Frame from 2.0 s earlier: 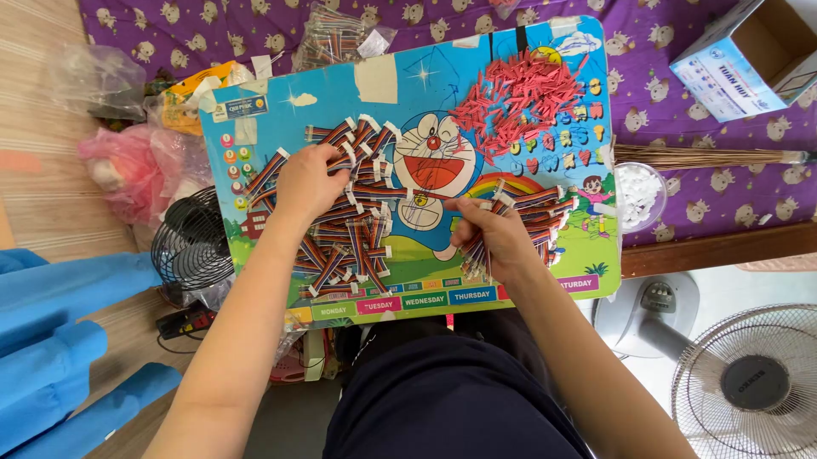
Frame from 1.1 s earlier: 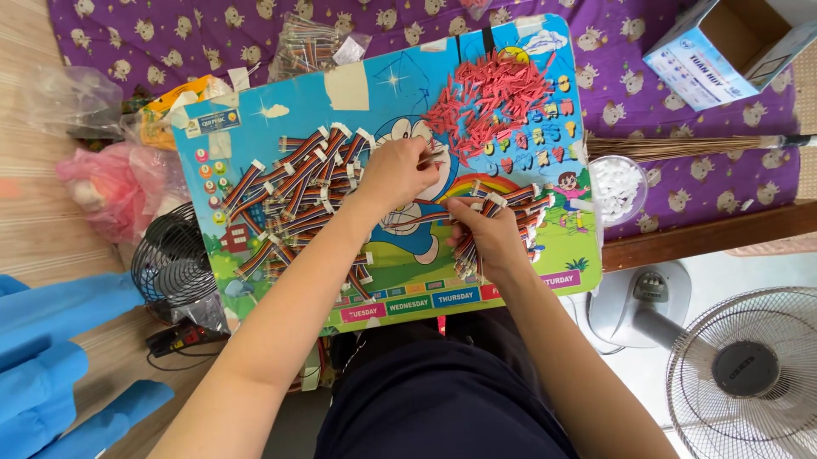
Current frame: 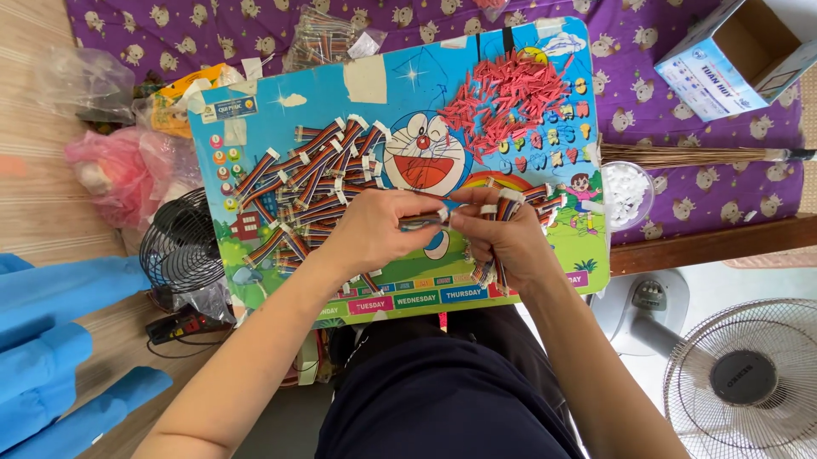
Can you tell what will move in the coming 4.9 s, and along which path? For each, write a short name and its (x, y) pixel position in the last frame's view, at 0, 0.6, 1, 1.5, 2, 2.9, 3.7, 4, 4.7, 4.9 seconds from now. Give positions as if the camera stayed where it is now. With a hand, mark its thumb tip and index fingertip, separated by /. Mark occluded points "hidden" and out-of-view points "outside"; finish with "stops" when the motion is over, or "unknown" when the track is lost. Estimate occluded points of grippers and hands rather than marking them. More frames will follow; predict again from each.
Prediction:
bunch of ribbon cables: (495, 237) (498, 237) (489, 234) (490, 233) (464, 228) (492, 241) (493, 242) (496, 245) (494, 241) (494, 235)
ribbon cable with white connector: hidden hidden hidden (327, 146) (405, 190) (445, 183) (424, 216) (421, 225) stops
left hand: (436, 225)/(446, 207) (431, 217)/(447, 200) (434, 227)/(441, 207) (344, 158)/(329, 142) (427, 206)/(424, 192) (461, 190)/(465, 185) (445, 225)/(449, 208) (444, 231)/(453, 214) (439, 228)/(448, 209) (442, 228)/(446, 210)
right hand: (450, 222)/(450, 203) (454, 216)/(447, 217) (442, 226)/(434, 221) (491, 191)/(480, 207) (427, 199)/(427, 194) (464, 198)/(455, 207) (453, 213)/(453, 202) (453, 219)/(451, 218) (450, 226)/(445, 221) (447, 220)/(443, 225)

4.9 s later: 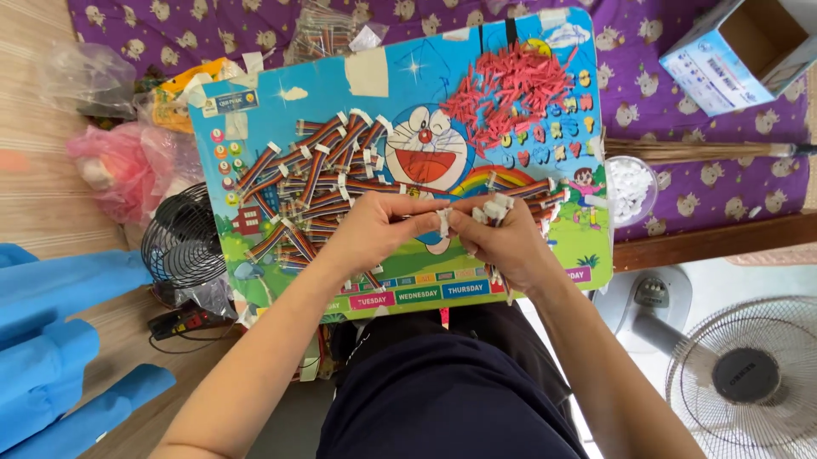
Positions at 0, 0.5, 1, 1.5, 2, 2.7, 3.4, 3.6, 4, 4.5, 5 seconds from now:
bunch of ribbon cables: (495, 229) (490, 229) (485, 214) (534, 234) (513, 216) (514, 231) (510, 230) (504, 228) (502, 234) (474, 252) (512, 258)
ribbon cable with white connector: hidden (308, 156) (386, 178) (419, 150) (468, 162) (448, 192) (442, 212) (437, 210) hidden hidden hidden
ribbon cable with white connector: hidden hidden hidden hidden hidden hidden hidden hidden (330, 143) (337, 138) (408, 198)
left hand: (443, 222)/(447, 204) (327, 162)/(317, 159) (401, 188)/(400, 182) (479, 160)/(477, 157) (479, 178)/(486, 169) (470, 203)/(471, 183) (458, 217)/(469, 197) (458, 216)/(464, 195) (347, 149)/(337, 145) (349, 147)/(340, 142) (421, 218)/(426, 206)
right hand: (448, 214)/(445, 220) (480, 179)/(481, 194) (450, 192)/(448, 175) (497, 211)/(497, 205) (485, 180)/(483, 174) (478, 198)/(473, 198) (464, 217)/(458, 210) (461, 214)/(459, 209) (491, 205)/(487, 219) (443, 232)/(446, 213) (480, 238)/(468, 226)

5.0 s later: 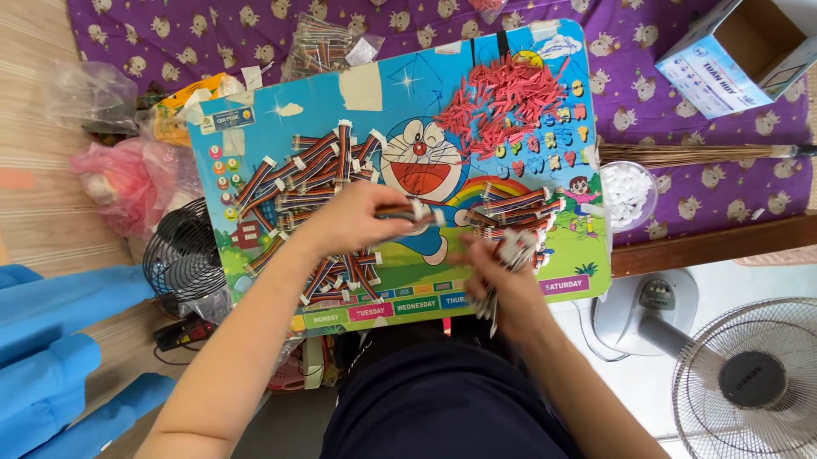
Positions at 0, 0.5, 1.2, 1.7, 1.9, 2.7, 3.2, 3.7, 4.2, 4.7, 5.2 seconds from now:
bunch of ribbon cables: (506, 268) (531, 250) (511, 231) (507, 239) stops
ribbon cable with white connector: (400, 210) (440, 161) (454, 226) (430, 232) (427, 227) (435, 235) (404, 195) (431, 210) (442, 218) (444, 229) (442, 231)
left hand: (413, 230)/(419, 218) (472, 165)/(466, 157) (471, 230)/(490, 221) (444, 242)/(451, 227) (441, 235)/(451, 221) (449, 249)/(443, 232) (418, 209)/(419, 201) (432, 219)/(429, 213) (451, 227)/(459, 225) (463, 239)/(465, 220) (455, 241)/(464, 221)
right hand: (473, 248)/(461, 236) (490, 238)/(488, 229) (479, 216)/(473, 219) (459, 240)/(460, 216) (457, 242)/(459, 219) (452, 237)/(458, 220) (462, 237)/(464, 222) (469, 243)/(471, 240) (464, 227)/(461, 227) (469, 233)/(467, 230) (464, 240)/(464, 233)

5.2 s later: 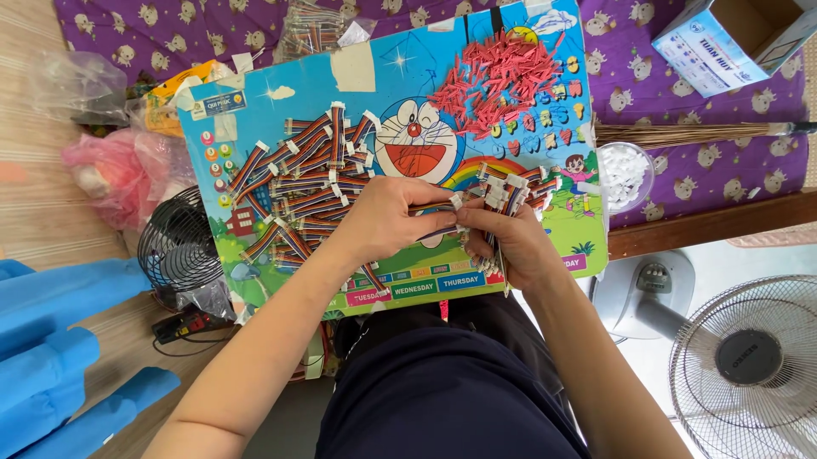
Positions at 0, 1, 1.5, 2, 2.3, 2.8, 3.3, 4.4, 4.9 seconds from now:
bunch of ribbon cables: (498, 219) (507, 223) (495, 224) (464, 287) (480, 289) (506, 206) (494, 198) (557, 231) (536, 219)
ribbon cable with white connector: (435, 207) (421, 216) (428, 221) hidden hidden hidden hidden hidden hidden
ribbon cable with white connector: hidden hidden hidden (322, 133) (323, 137) (329, 128) (380, 164) (436, 142) (452, 148)
left hand: (449, 216)/(457, 196) (438, 211)/(453, 198) (447, 225)/(452, 205) (345, 146)/(329, 141) (335, 149)/(327, 142) (346, 139)/(336, 133) (395, 179)/(399, 169) (455, 157)/(445, 148) (457, 159)/(461, 148)
right hand: (458, 216)/(457, 210) (461, 220)/(460, 211) (451, 223)/(450, 222) (418, 296)/(438, 285) (439, 275)/(429, 282) (466, 191)/(457, 185) (454, 183)/(454, 167) (514, 223)/(512, 213) (490, 208)/(491, 210)

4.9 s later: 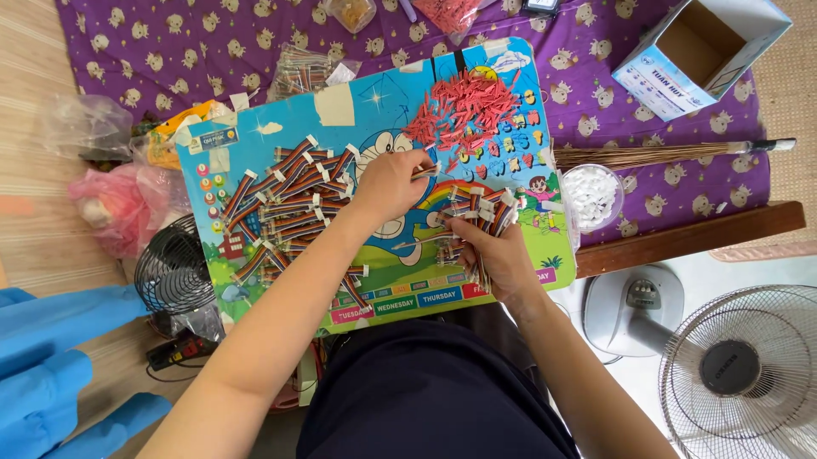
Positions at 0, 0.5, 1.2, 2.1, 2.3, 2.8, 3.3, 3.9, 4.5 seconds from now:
bunch of ribbon cables: (492, 232) (488, 234) (497, 242) (488, 255) (479, 257) (480, 255) (454, 294) (464, 234) (467, 234)
ribbon cable with white connector: (421, 172) (433, 216) (418, 230) (406, 262) (411, 264) hidden hidden hidden hidden
ribbon cable with white connector: hidden hidden hidden hidden hidden (388, 232) (350, 204) (384, 191) (416, 216)
left hand: (426, 181)/(430, 172) (444, 217)/(455, 207) (441, 249)/(444, 222) (418, 260)/(436, 242) (425, 263)/(438, 243) (414, 248)/(408, 229) (362, 207)/(364, 201) (399, 204)/(388, 198) (432, 228)/(432, 218)
right hand: (450, 223)/(452, 225) (452, 217)/(455, 216) (451, 237)/(450, 228) (446, 253)/(446, 251) (433, 261)/(432, 254) (462, 253)/(462, 255) (418, 313)/(418, 298) (425, 242)/(428, 228) (428, 227)/(434, 228)

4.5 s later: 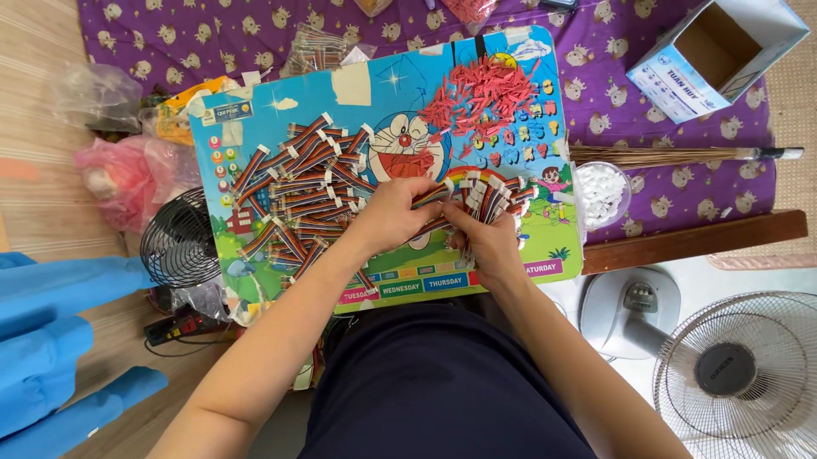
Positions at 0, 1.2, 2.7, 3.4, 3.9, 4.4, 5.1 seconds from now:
bunch of ribbon cables: (481, 214) (483, 227) (475, 226) (459, 255) (461, 250) (507, 234) (499, 235)
ribbon cable with white connector: (431, 194) (426, 222) (421, 228) hidden hidden hidden hidden
ribbon cable with white connector: hidden hidden hidden (350, 164) (410, 163) (434, 196) (437, 188)
left hand: (447, 205)/(447, 197) (445, 230)/(448, 208) (437, 231)/(444, 212) (358, 173)/(361, 165) (428, 174)/(428, 170) (454, 205)/(449, 207) (459, 206)/(456, 192)
right hand: (443, 206)/(448, 207) (452, 222)/(454, 224) (433, 226)/(441, 233) (425, 283)/(420, 262) (430, 272)/(426, 268) (474, 208)/(471, 215) (452, 230)/(453, 219)

